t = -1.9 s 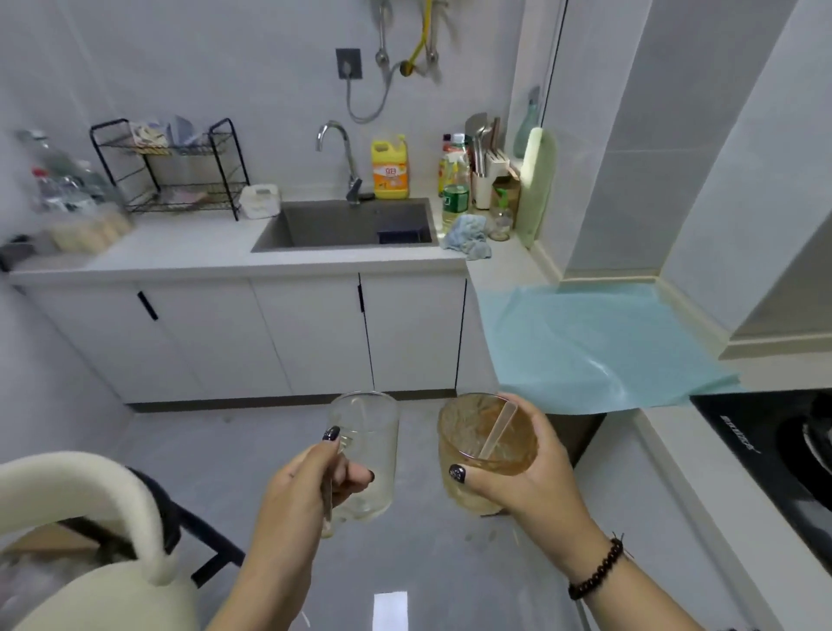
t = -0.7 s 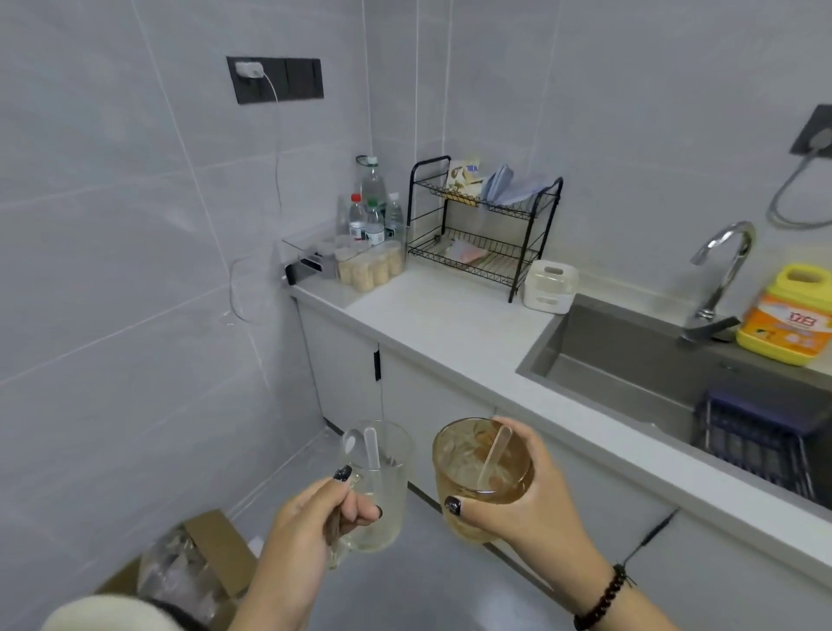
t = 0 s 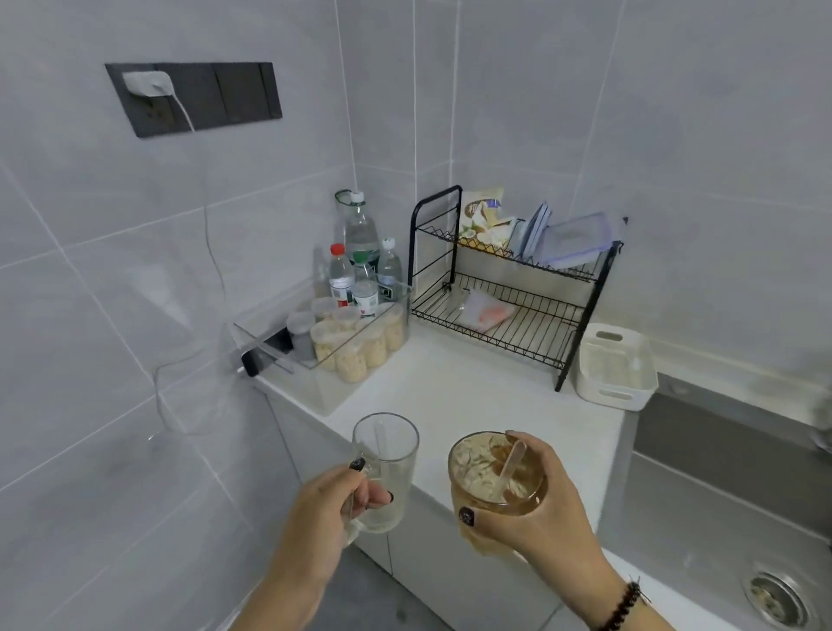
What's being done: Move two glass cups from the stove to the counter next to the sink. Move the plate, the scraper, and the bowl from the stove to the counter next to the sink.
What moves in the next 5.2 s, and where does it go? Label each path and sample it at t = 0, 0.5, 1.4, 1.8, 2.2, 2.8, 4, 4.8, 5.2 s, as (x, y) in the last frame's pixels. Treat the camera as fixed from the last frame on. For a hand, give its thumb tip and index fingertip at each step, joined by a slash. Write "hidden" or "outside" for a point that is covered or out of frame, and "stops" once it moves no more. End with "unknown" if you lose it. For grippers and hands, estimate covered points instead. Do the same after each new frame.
clear glass mug with handle: (382, 471) (408, 352) (416, 317) (417, 315) (413, 302) (416, 315) (510, 375) (498, 377) (494, 379)
amber glass cup: (495, 489) (480, 380) (467, 363) (461, 370) (434, 368) (456, 377) (561, 443) (560, 444) (564, 439)
left hand: (367, 470)/(361, 510) (398, 359)/(408, 377) (408, 329)/(421, 335) (411, 332)/(418, 336) (396, 307)/(403, 325) (408, 317)/(411, 321) (496, 378)/(497, 399) (491, 378)/(484, 390) (488, 366)/(491, 356)
right hand: (464, 527)/(500, 440) (459, 383)/(482, 334) (436, 344)/(467, 320) (430, 354)/(459, 326) (406, 357)/(434, 326) (422, 367)/(457, 344) (530, 424)/(580, 405) (533, 432)/(587, 408) (565, 408)/(600, 408)

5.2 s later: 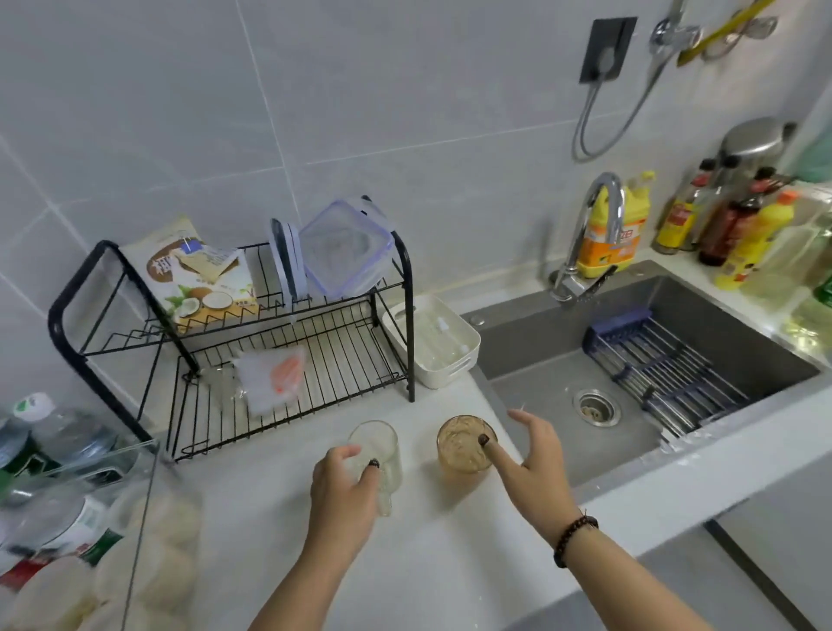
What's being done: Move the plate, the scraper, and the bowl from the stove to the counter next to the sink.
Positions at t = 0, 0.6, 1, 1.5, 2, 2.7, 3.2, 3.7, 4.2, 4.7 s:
left hand: (370, 465)/(358, 445) (608, 473)/(620, 477) outside outside unknown
right hand: (483, 441)/(504, 411) (773, 549)/(800, 534) outside unknown

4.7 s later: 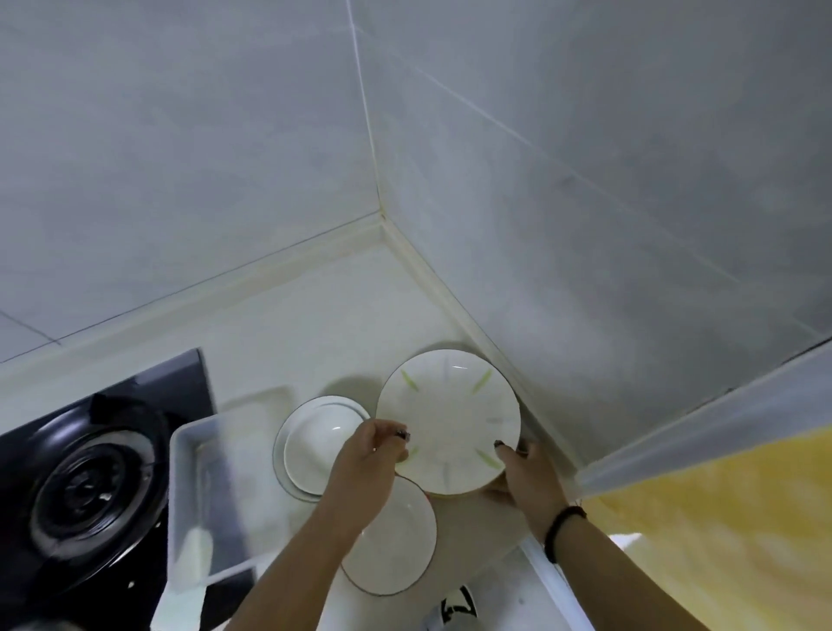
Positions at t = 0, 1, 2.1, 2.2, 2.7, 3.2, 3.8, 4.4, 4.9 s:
white plate with yellow rim and green marks: (450, 420) (452, 392) (193, 496) (187, 500) (209, 478) (179, 570) outside hidden hidden
pale green plastic scraper: (185, 588) (185, 588) (185, 595) (189, 593) (104, 630) outside outside hidden hidden
left hand: (395, 445)/(407, 436) (329, 488)/(340, 476) outside outside outside outside outside unknown
right hand: (490, 443)/(495, 448) (507, 409)/(509, 407) (272, 511)/(262, 501) (265, 516)/(256, 511) (283, 487)/(268, 483) (260, 526)/(256, 528) outside unknown

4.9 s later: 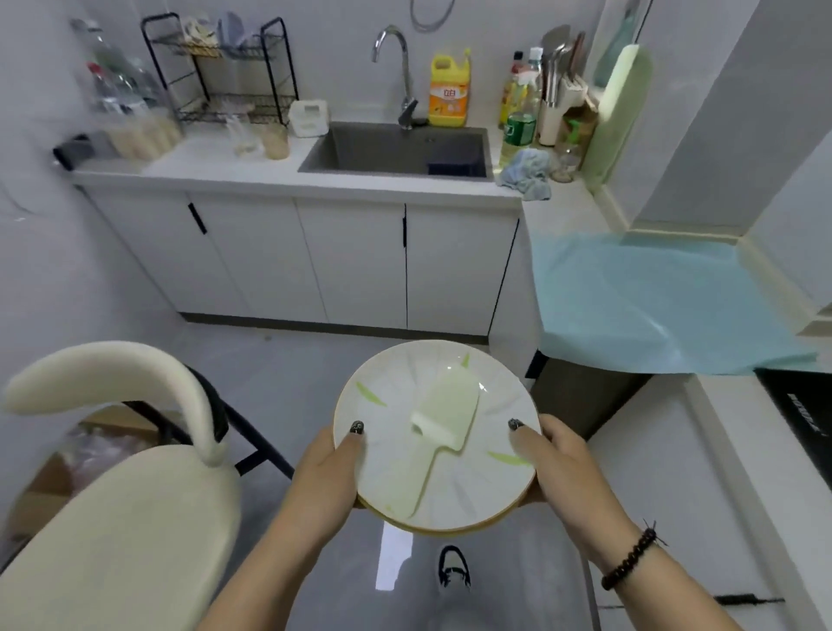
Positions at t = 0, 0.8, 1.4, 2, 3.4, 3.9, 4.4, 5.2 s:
white plate with yellow rim and green marks: (435, 436) (275, 213) (203, 152) (191, 132) (208, 143) (201, 133) stops
pale green plastic scraper: (437, 428) (274, 204) (202, 146) (190, 129) (210, 145) (205, 136) stops
left hand: (355, 425)/(382, 431) (221, 209)/(239, 211) (156, 141)/(168, 147) (155, 122)/(163, 134) (179, 143)/(184, 149) (182, 136)/(182, 132) (218, 120)/(220, 115) (235, 126)/(238, 130)
right hand: (513, 429)/(502, 431) (314, 193)/(312, 197) (232, 140)/(230, 144) (217, 129)/(216, 132) (226, 131)/(224, 133) (207, 133)/(221, 130) (242, 110)/(237, 97) (254, 125)/(270, 112)

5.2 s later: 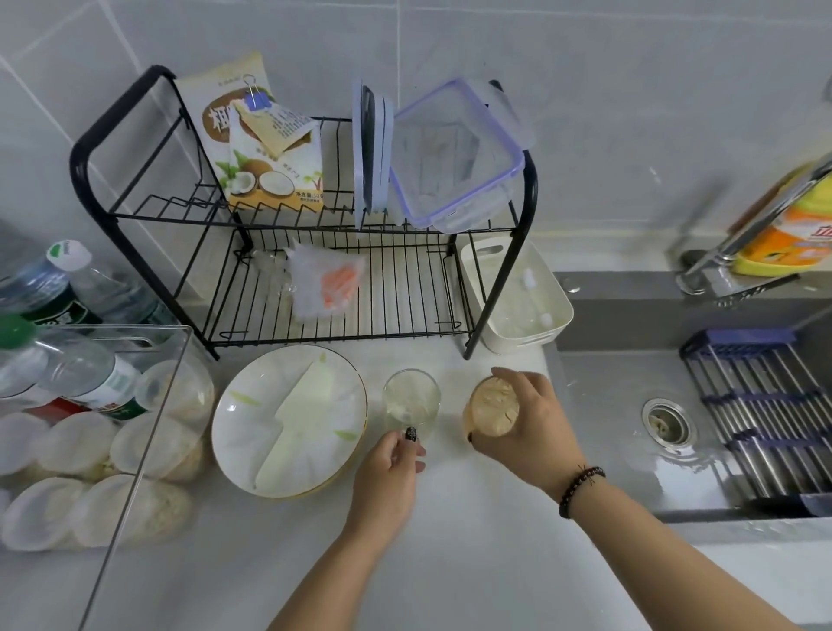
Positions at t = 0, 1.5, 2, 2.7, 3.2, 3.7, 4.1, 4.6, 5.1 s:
clear glass mug with handle: (411, 403) (403, 381) (404, 397) (404, 397) hidden hidden hidden hidden hidden
amber glass cup: (491, 410) (457, 369) (449, 361) (449, 361) (449, 361) hidden hidden hidden hidden
left hand: (408, 435)/(423, 452) (402, 428)/(392, 411) (476, 471)/(486, 458) (641, 583)/(658, 579) outside unknown
right hand: (471, 440)/(489, 371) (470, 391)/(483, 341) (541, 451)/(546, 411) outside/(749, 603) outside unknown

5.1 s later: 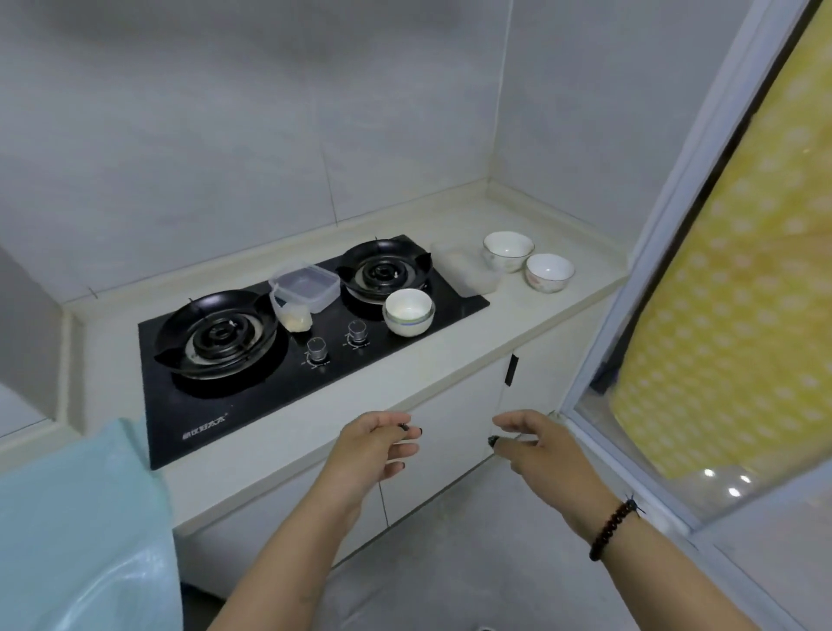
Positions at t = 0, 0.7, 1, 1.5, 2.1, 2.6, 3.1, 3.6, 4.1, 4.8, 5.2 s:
small clear plastic container: (307, 289) (307, 289) (307, 289) (307, 278) (436, 226) (471, 248) (465, 261) (467, 252) stops
plastic piping bag with cream: (291, 311) (291, 311) (291, 311) (291, 311) (291, 311) (291, 311) (291, 311) (291, 311) (289, 309) (355, 259) (429, 226)
left hand: (395, 428)/(409, 419) (346, 294)/(347, 291) (326, 288)/(325, 301) (327, 293)/(336, 292) (447, 243)/(455, 245) (471, 260)/(478, 264) (449, 263)/(453, 261) (387, 263)/(391, 260) (297, 297)/(279, 314) (340, 244)/(346, 239) (416, 203)/(425, 196)
right hand: (491, 434)/(490, 417) (432, 294)/(431, 287) (391, 270)/(388, 262) (404, 268)/(401, 261) (465, 217)/(464, 217) (498, 242)/(497, 246) (488, 252)/(484, 251) (418, 240)/(404, 233) (373, 267)/(360, 261) (409, 227)/(399, 218) (443, 183)/(433, 175)

